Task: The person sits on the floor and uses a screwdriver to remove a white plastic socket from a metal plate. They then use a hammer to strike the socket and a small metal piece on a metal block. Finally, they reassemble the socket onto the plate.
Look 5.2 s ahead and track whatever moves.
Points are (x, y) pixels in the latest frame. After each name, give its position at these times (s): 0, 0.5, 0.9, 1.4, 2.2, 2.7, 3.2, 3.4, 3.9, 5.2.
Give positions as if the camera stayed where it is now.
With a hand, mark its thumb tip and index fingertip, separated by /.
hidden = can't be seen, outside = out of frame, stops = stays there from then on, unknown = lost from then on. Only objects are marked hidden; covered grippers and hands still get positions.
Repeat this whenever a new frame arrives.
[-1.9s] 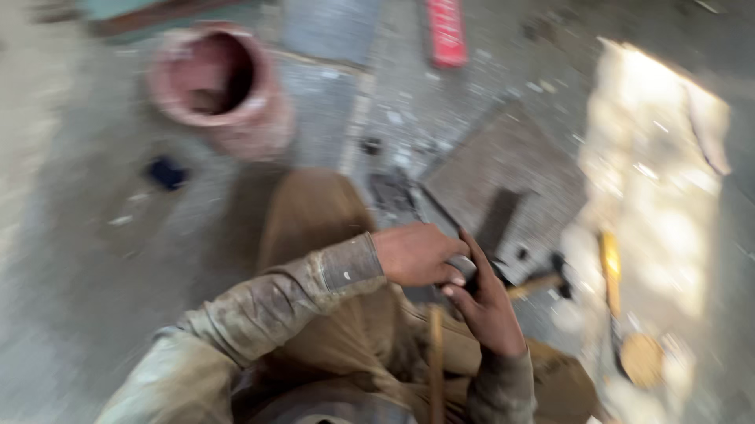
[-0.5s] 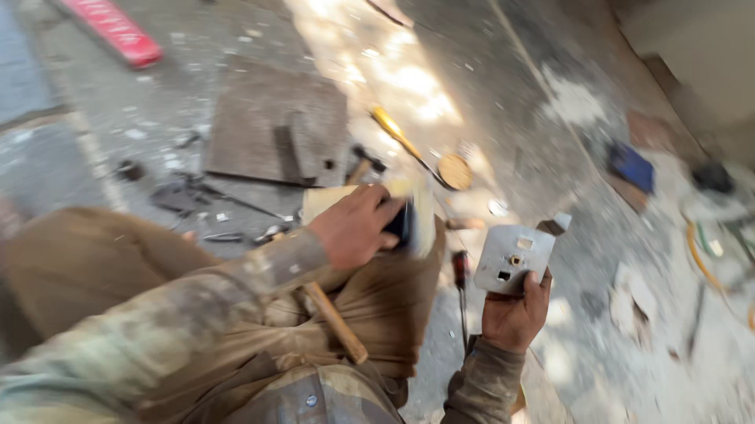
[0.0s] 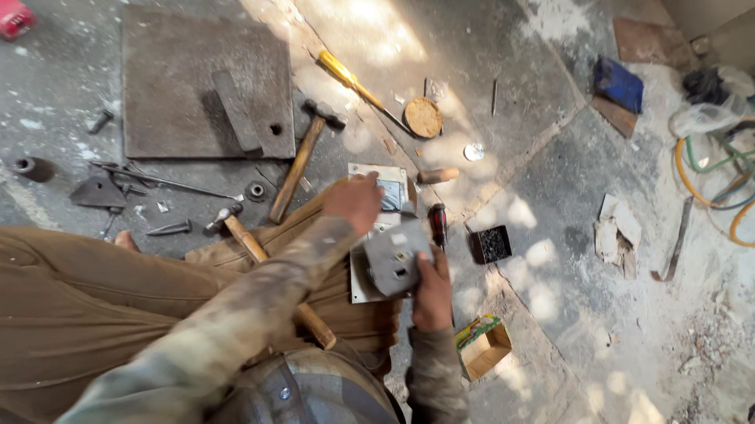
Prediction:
small silver slotted plate with brass bushing: (399, 257) (378, 232) (377, 234) (375, 235) (373, 237) (372, 237) (374, 237) (381, 229) (393, 208) (373, 235)
rectangular metal base plate with dark lock box: (377, 230) (371, 218) (371, 218) (369, 216) (369, 214) (369, 214) (373, 215) (380, 214) (391, 197) (374, 212)
left hand: (382, 191)/(372, 183) (359, 223)/(349, 209) (362, 223)/(333, 206) (355, 226)/(336, 218) (351, 241)/(339, 222) (348, 233)/(337, 222) (355, 211)/(342, 215) (357, 201)/(353, 211) (362, 185)/(361, 198) (347, 207)/(344, 217)
right hand: (424, 255)/(421, 243) (401, 238)/(411, 248) (398, 244)/(410, 240) (399, 231)/(402, 226) (394, 221)/(398, 229) (394, 223)/(400, 229) (403, 232)/(400, 237) (408, 228)/(402, 230) (421, 206)/(405, 208) (400, 231)/(399, 232)

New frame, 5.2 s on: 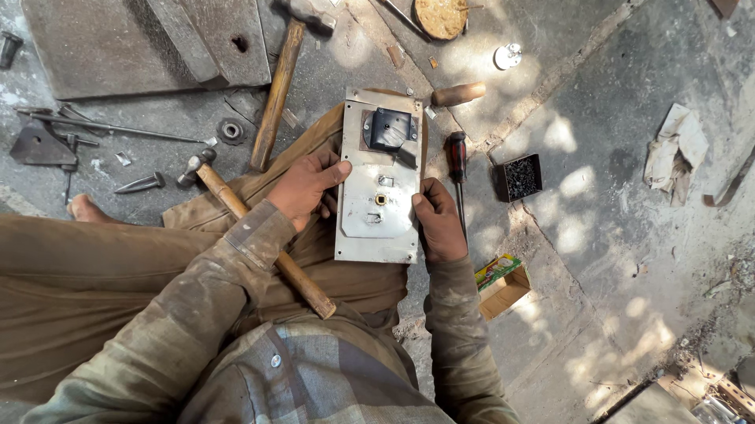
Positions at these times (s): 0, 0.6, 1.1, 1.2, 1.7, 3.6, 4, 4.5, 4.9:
small silver slotted plate with brass bushing: (380, 199) (382, 198) (379, 196) (380, 195) (394, 188) (377, 249) (299, 235) (12, 156) (107, 115)
rectangular metal base plate with dark lock box: (381, 178) (381, 173) (381, 174) (381, 173) (390, 171) (369, 202) stops
reddish cylindrical pot: hidden hidden hidden hidden hidden outside (52, 140) outside outside
left hand: (347, 165)/(344, 175) (347, 163)/(345, 174) (346, 158)/(348, 168) (348, 157)/(349, 168) (355, 149)/(357, 161) outside (127, 231)/(102, 184) outside/(37, 121) (90, 101)/(112, 89)
right hand: (414, 195)/(413, 194) (414, 193)/(413, 192) (415, 193)/(411, 191) (417, 193)/(413, 191) (430, 184)/(422, 182) (423, 200)/(431, 197) (340, 177)/(351, 174) (483, 105)/(498, 90) (510, 125)/(534, 122)

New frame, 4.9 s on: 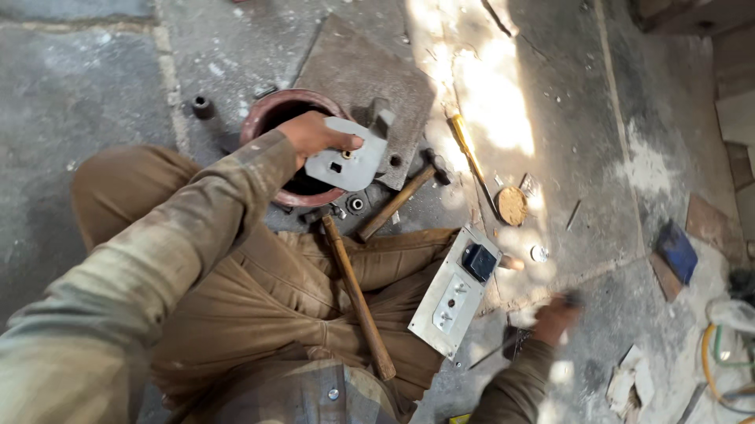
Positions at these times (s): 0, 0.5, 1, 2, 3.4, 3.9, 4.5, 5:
small silver slotted plate with brass bushing: (347, 154) (352, 142) (356, 130) (358, 133) (353, 136) (352, 141) stops
screwdriver with red and black handle: (501, 346) (481, 184) (371, 131) (454, 134) (356, 151) (371, 137) (367, 136) (376, 150)
left hand: (355, 146)/(354, 144) (360, 128)/(345, 135) (363, 117)/(345, 119) (367, 124)/(350, 117) (365, 119)/(351, 121) (362, 126)/(349, 129) (365, 121)/(345, 127) (365, 124)/(344, 126)
right hand: (534, 278)/(546, 284) (539, 192)/(526, 197) (364, 130)/(380, 134) (358, 155)/(354, 129) (345, 145)/(335, 127) (352, 136)/(343, 104) (356, 128)/(352, 104) (379, 143)/(374, 138)

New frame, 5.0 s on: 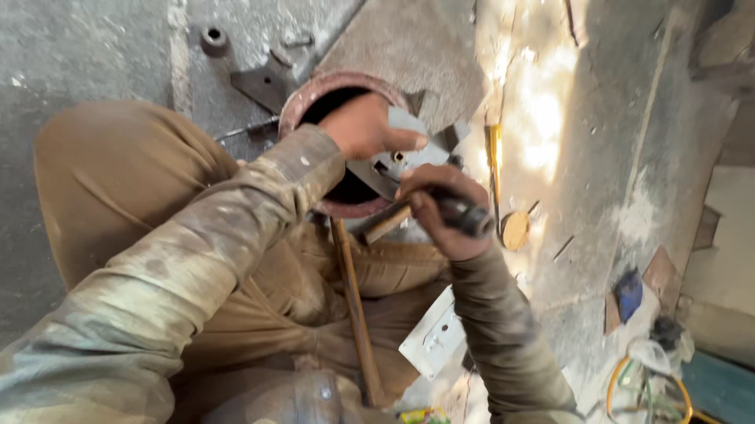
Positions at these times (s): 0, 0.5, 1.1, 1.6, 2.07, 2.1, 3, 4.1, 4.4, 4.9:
small silver slotted plate with brass bushing: (398, 154) (397, 143) (387, 160) (416, 236) (362, 170) (366, 166) (379, 135) (373, 135) (372, 134) (494, 316)
screwdriver with red and black handle: (436, 200) (456, 208) (592, 379) (443, 336) (593, 400) (607, 414) (526, 249) (508, 252) outside (388, 385)
left hand: (420, 139)/(390, 122) (422, 137)/(387, 119) (413, 151)/(388, 133) (401, 209)/(420, 174) (382, 162)/(375, 130) (384, 158)/(377, 126) (395, 133)/(387, 100) (389, 129)/(377, 95) (382, 129)/(372, 98) (465, 302)/(479, 306)
right hand: (448, 201)/(444, 192) (480, 195)/(446, 190) (612, 337)/(638, 322) (438, 260)/(443, 246) (596, 333)/(604, 342) (615, 363)/(611, 364) (510, 239)/(500, 229) (465, 242)/(476, 230) outside/(683, 405) (403, 350)/(419, 350)

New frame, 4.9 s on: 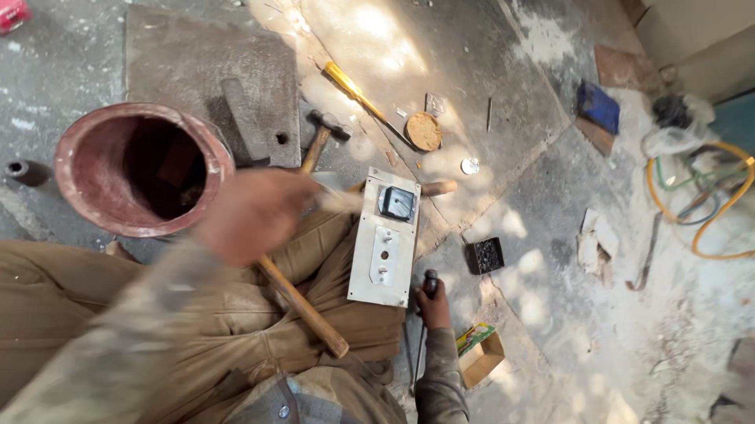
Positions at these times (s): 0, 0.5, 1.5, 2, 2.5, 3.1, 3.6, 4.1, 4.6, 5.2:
small silver slotted plate with brass bushing: (330, 192) (391, 239) (389, 242) (395, 230) (390, 240) (420, 197) (419, 182) (409, 257) (291, 262) outside
rectangular metal base plate with dark lock box: (386, 239) (386, 239) (389, 222) (392, 220) (389, 221) (421, 198) (421, 185) (404, 246) (291, 244) outside
reddish cylindrical pot: (144, 168) (144, 168) (144, 168) (144, 168) (144, 168) (144, 168) (144, 168) (157, 174) outside outside
screwdriver with red and black handle: (425, 318) (420, 334) (420, 334) (420, 334) (420, 334) (420, 334) (420, 334) hidden hidden hidden
left hand: (291, 202)/(307, 196) (370, 241)/(382, 237) (368, 224)/(357, 225) (369, 202)/(366, 213) (372, 210)/(365, 218) (389, 180)/(395, 179) (386, 168)/(395, 171) (218, 254)/(193, 212) outside outside
right hand: (416, 282)/(432, 271) (415, 244)/(415, 233) (409, 241)/(415, 241) (422, 233)/(419, 230) (415, 243)/(416, 240) (454, 199)/(446, 196) (453, 185)/(450, 189) (439, 263)/(426, 246) (340, 269)/(330, 247) outside

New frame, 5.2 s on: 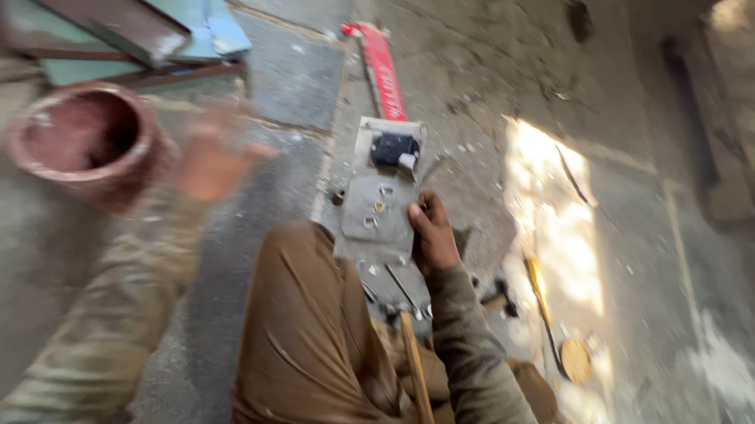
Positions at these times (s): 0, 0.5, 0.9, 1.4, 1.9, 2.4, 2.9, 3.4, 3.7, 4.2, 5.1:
small silver slotted plate with brass bushing: (379, 207) (284, 186) (284, 167) (446, 273) (459, 177) (437, 172) (439, 202) (432, 227) (431, 230) (425, 233) (432, 231)
rectangular metal base plate with dark lock box: (382, 192) (282, 183) (274, 191) stops
small ball-peen hammer with wooden handle: (416, 365) (416, 365) (416, 365) (416, 365) (416, 365) (416, 365) (416, 365) (415, 370) (459, 367) (460, 333) (513, 335)
dark rectangular steel bar: (465, 249) (465, 249) (465, 249) (465, 249) (468, 247) (446, 231) (450, 233) (451, 223) stops
left hand: (262, 155)/(243, 134) (285, 210)/(293, 163) (288, 196)/(288, 141) (444, 277)/(438, 246) (461, 182)/(452, 187) (437, 173)/(434, 172) (446, 199)/(443, 197) (439, 221)/(436, 222) stops
right hand: (412, 211)/(415, 204) (305, 185)/(308, 186) (334, 208)/(332, 187) (451, 288)/(446, 282) (451, 259)/(483, 245) (455, 228)/(440, 224) (429, 243)/(460, 224) (434, 363)/(438, 338) (471, 359)/(467, 340) (467, 318)/(474, 310) (479, 314)/(489, 313)

